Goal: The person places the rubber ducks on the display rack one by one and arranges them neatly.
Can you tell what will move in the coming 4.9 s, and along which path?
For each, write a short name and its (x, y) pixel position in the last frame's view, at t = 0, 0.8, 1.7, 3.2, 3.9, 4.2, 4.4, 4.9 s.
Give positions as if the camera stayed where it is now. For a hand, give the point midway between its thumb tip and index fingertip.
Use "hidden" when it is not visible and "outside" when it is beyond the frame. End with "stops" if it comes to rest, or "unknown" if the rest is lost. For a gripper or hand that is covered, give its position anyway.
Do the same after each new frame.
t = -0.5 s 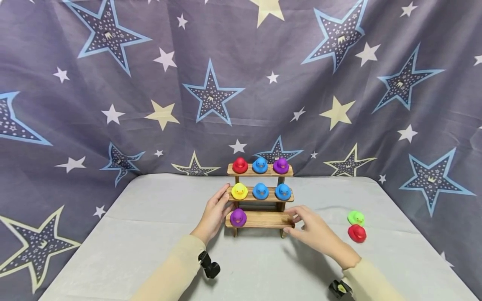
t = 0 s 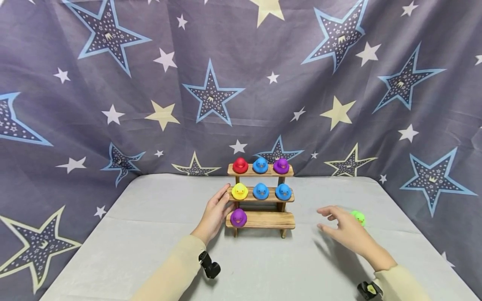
red rubber duck: (357, 233) (357, 233) (357, 232) (348, 226) (323, 224) (306, 225) (296, 224) (276, 222)
right hand: (312, 217) (345, 225) (347, 231) (337, 225) (312, 224) (297, 225) (287, 225) (267, 223)

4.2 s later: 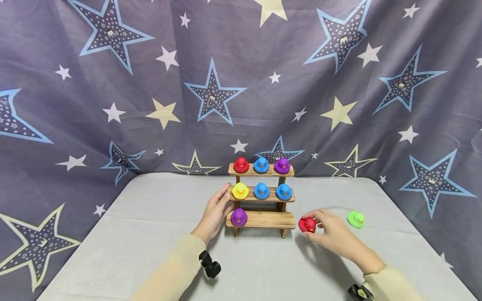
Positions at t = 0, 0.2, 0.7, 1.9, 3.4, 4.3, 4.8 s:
red rubber duck: (307, 225) (297, 224) (277, 222) (261, 218) stops
right hand: (298, 225) (288, 225) (268, 223) (252, 218) (254, 217) (279, 218) (301, 215)

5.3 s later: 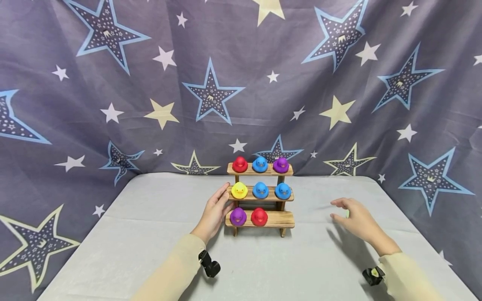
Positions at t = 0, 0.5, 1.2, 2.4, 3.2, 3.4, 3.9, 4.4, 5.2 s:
green rubber duck: (355, 217) (355, 217) (355, 217) (355, 216) (347, 213) (345, 212) (333, 211) (319, 213) (291, 218)
right hand: (325, 208) (341, 211) (344, 215) (345, 214) (336, 212) (333, 210) (322, 209) (308, 211) (281, 218)

